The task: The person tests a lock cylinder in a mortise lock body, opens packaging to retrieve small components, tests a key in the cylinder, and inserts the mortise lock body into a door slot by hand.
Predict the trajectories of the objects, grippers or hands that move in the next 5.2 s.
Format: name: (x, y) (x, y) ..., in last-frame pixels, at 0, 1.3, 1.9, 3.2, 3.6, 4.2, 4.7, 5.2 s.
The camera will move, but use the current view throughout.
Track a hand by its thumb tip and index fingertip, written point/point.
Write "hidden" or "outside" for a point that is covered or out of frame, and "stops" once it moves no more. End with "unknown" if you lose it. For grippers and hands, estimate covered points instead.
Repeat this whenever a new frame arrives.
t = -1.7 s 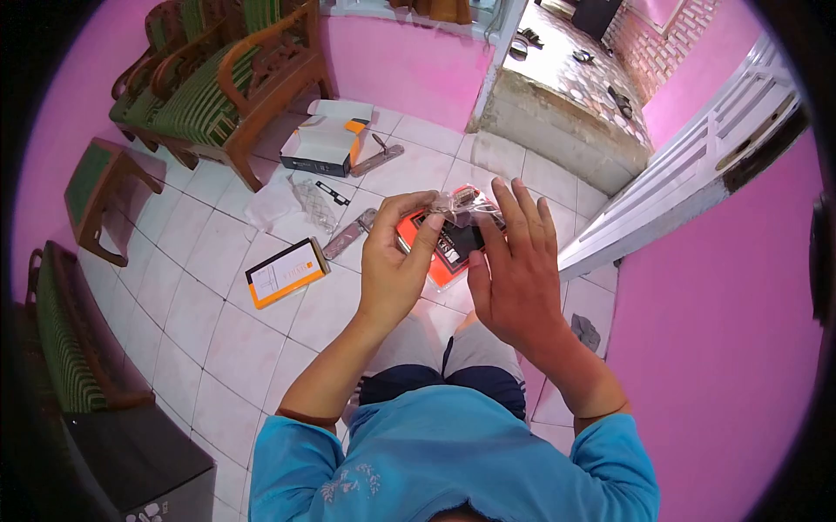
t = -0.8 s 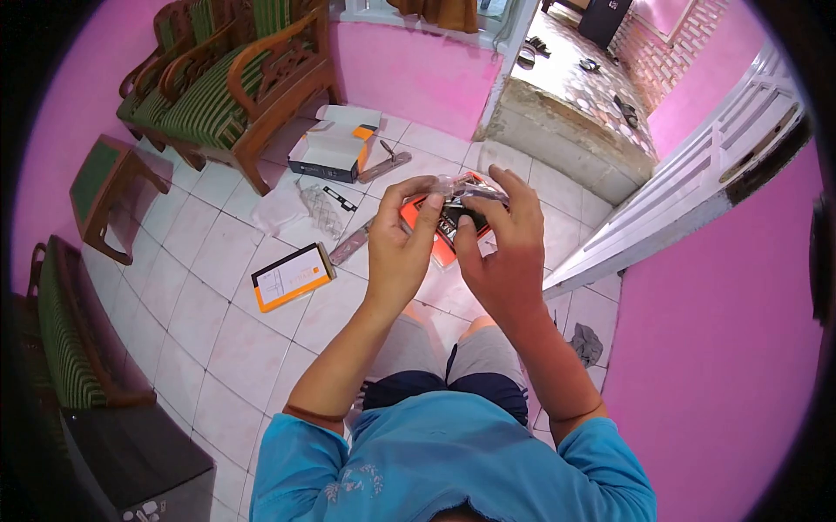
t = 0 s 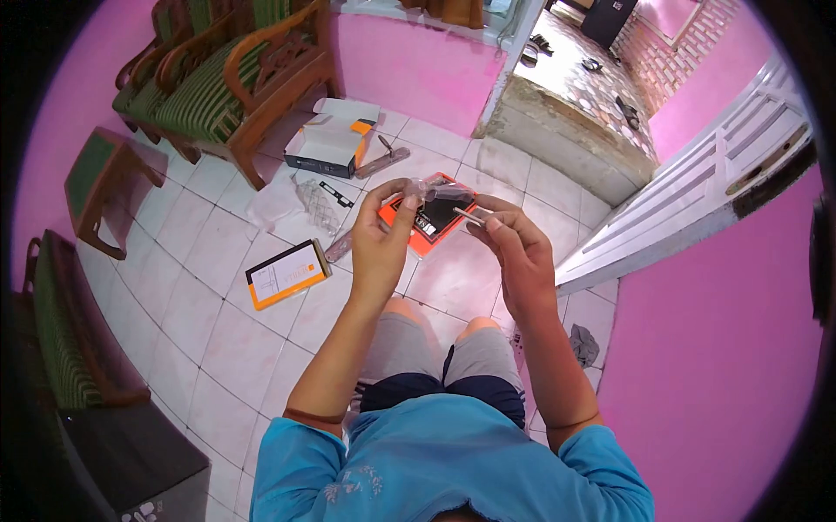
orange and black plastic packet: (431, 211) (383, 201) stops
metal mortise lock body: hidden hidden hidden (520, 352) (521, 353) (518, 348) (518, 342) (519, 335)
long thin screw: (468, 215) (474, 236) (544, 294) hidden hidden hidden hidden hidden
left hand: (411, 197)/(406, 182) (381, 194)/(361, 185) (474, 264)/(475, 266) (515, 352)/(509, 352) (516, 351)/(510, 352) (517, 340)/(510, 339) (521, 346)/(510, 335) (520, 345)/(510, 331)
right hand: (492, 221)/(479, 223) (489, 241)/(480, 240) (554, 307)/(545, 301) (523, 367)/(521, 367) (519, 368)/(516, 367) (524, 361)/(522, 363) (527, 361)/(532, 359) (516, 364)/(524, 363)

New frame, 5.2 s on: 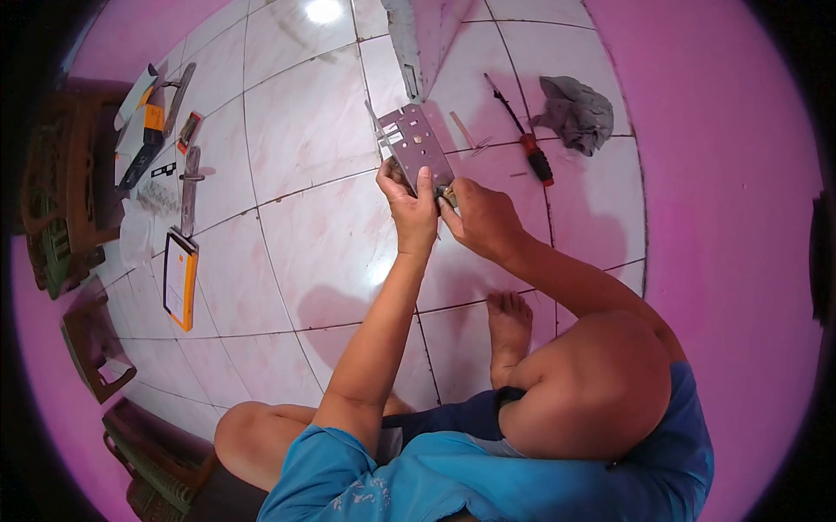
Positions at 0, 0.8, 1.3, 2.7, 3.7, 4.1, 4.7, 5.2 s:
metal mortise lock body: (414, 151) (397, 166) (393, 169) (415, 207) (428, 214) (412, 205) (405, 206) (390, 199)
silver lock cylinder: (445, 193) (466, 179) (476, 181) (450, 190) (458, 183) (439, 180) (442, 180) (424, 169)
left hand: (426, 168)/(395, 154) (403, 172)/(380, 172) (395, 175)/(374, 174) (413, 189)/(442, 169) (417, 178)/(456, 173) (398, 181)/(439, 168) (394, 187)/(436, 163) (386, 181)/(420, 152)
right hand: (442, 207)/(457, 197) (463, 182)/(474, 188) (483, 175)/(480, 189) (457, 169)/(454, 182) (462, 183)/(463, 179) (452, 188)/(451, 182) (458, 186)/(463, 187) (476, 192)/(490, 186)

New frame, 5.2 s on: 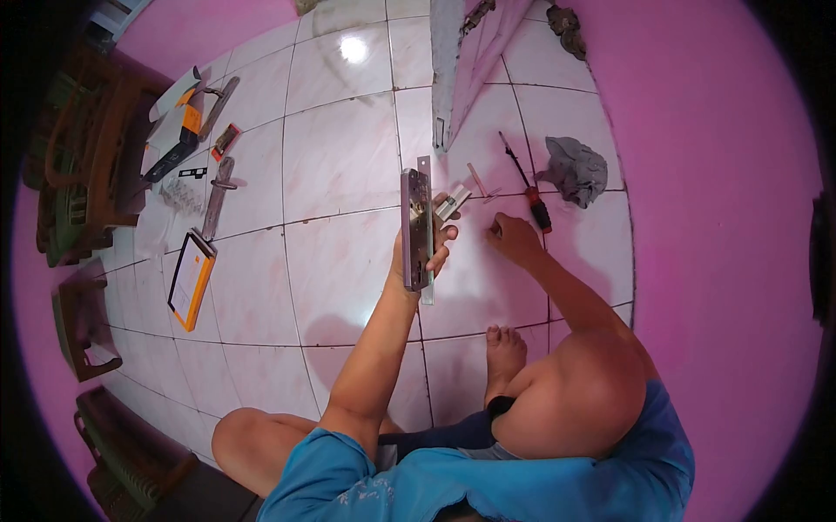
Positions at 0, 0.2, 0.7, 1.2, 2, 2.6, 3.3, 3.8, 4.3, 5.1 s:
metal mortise lock body: (417, 228) (420, 227) (437, 231) (441, 232) (450, 231) stops
silver lock cylinder: (452, 204) (453, 201) (468, 201) (469, 204) (472, 205) (471, 194) (474, 200) (479, 201) (479, 201) hidden
long thin screw: hidden (495, 225) (478, 186) (472, 189) hidden hidden hidden hidden hidden hidden
left hand: (415, 213)/(444, 193) (414, 209)/(443, 190) (424, 194)/(463, 191) (428, 192)/(466, 192) (435, 195)/(470, 209) (433, 194)/(467, 208) (431, 193)/(463, 206) (436, 195)/(468, 208) (437, 195)/(469, 207) (430, 193)/(465, 203)
right hand: (484, 234)/(496, 230) (499, 213)/(508, 218) (495, 192)/(489, 177) (490, 203)/(484, 190) (479, 205)/(485, 192) (473, 207)/(481, 195) (479, 201)/(485, 189) (474, 187)/(495, 190) (476, 181)/(501, 195) (479, 198)/(484, 187)

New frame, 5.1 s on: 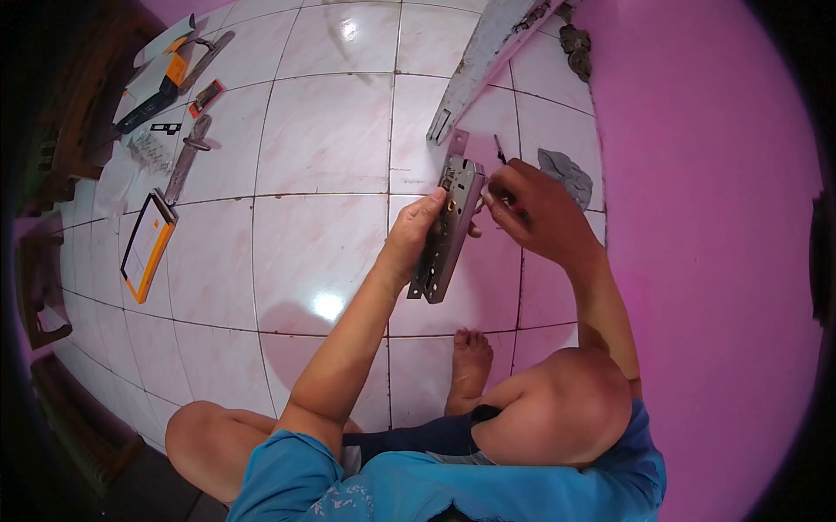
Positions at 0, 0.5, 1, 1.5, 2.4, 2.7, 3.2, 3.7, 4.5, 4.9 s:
metal mortise lock body: (449, 228) (456, 232) (446, 227) (443, 232) (398, 233) (398, 234) (395, 236) (377, 278) stops
silver lock cylinder: hidden hidden (489, 190) (477, 193) (470, 212) (467, 214) (471, 177) (453, 106) (287, 85) (236, 78)
long thin screw: hidden hidden hidden hidden hidden hidden hidden hidden (407, 46) (278, 85)
left hand: (437, 186)/(468, 203) (446, 191)/(477, 209) (435, 187)/(463, 205) (429, 184)/(466, 183) (390, 207)/(383, 214) (389, 210)/(375, 216) (382, 213)/(371, 220) (413, 114)/(467, 140) (252, 131)/(322, 101) (209, 140)/(284, 85)
right hand: (491, 200)/(497, 190) (494, 198)/(507, 192) (489, 181)/(501, 179) (502, 174)/(493, 194) (492, 200)/(493, 222) (491, 200)/(489, 220) (503, 156)/(492, 183) (482, 67)/(476, 97) (439, 36)/(463, 31) (301, 127)/(334, 92)

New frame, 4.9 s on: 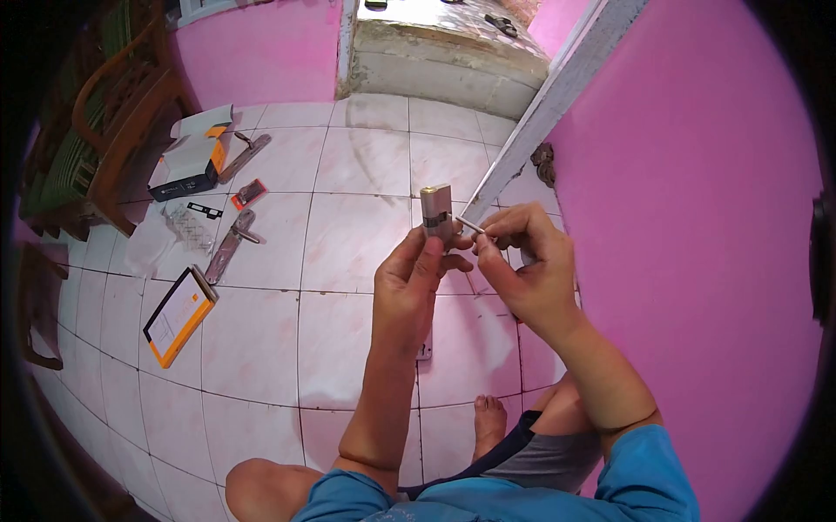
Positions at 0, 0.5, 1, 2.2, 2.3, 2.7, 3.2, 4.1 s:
silver lock cylinder: (438, 214) (441, 215) (440, 221) (461, 224) stops
left hand: (432, 239)/(453, 222) (443, 242)/(457, 222) (446, 247)/(441, 209) (459, 251)/(458, 213) (455, 247)/(456, 212) (456, 246)/(457, 214) stops
right hand: (480, 242)/(493, 232) (477, 242)/(491, 230) (480, 239)/(490, 227) (486, 226)/(494, 257) (482, 229)/(492, 251) (488, 225)/(496, 231) stops

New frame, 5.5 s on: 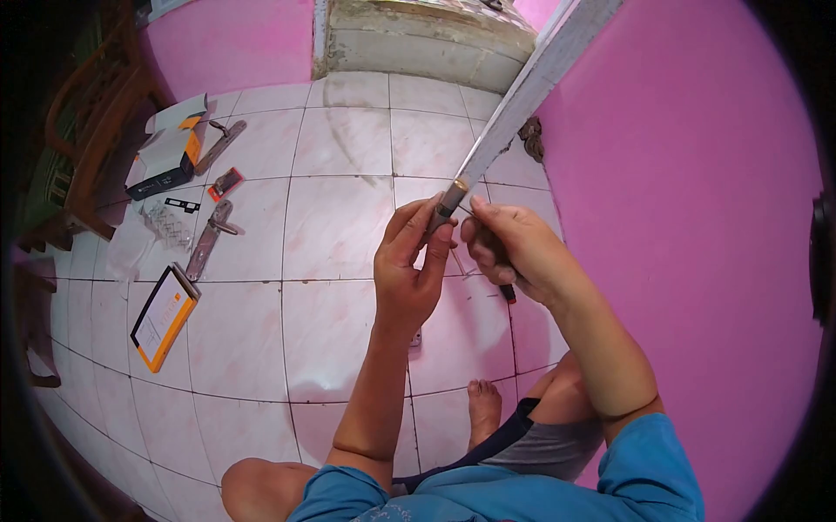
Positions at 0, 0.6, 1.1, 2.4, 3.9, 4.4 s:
metal mortise lock body: (415, 338) (415, 338) (415, 338) (415, 338) (404, 285) (412, 151)
silver lock cylinder: (449, 202) (449, 201) (446, 204) (433, 234) (510, 204) (632, 195)
left hand: (445, 228)/(443, 195) (445, 225)/(445, 197) (446, 226)/(444, 206) (418, 227)/(422, 242) (386, 303)/(383, 304) (359, 192)/(363, 201)
right hand: (475, 200)/(469, 239) (487, 176)/(479, 215) (461, 206)/(453, 242) (475, 204)/(468, 210) (525, 193)/(520, 217) (647, 190)/(630, 220)

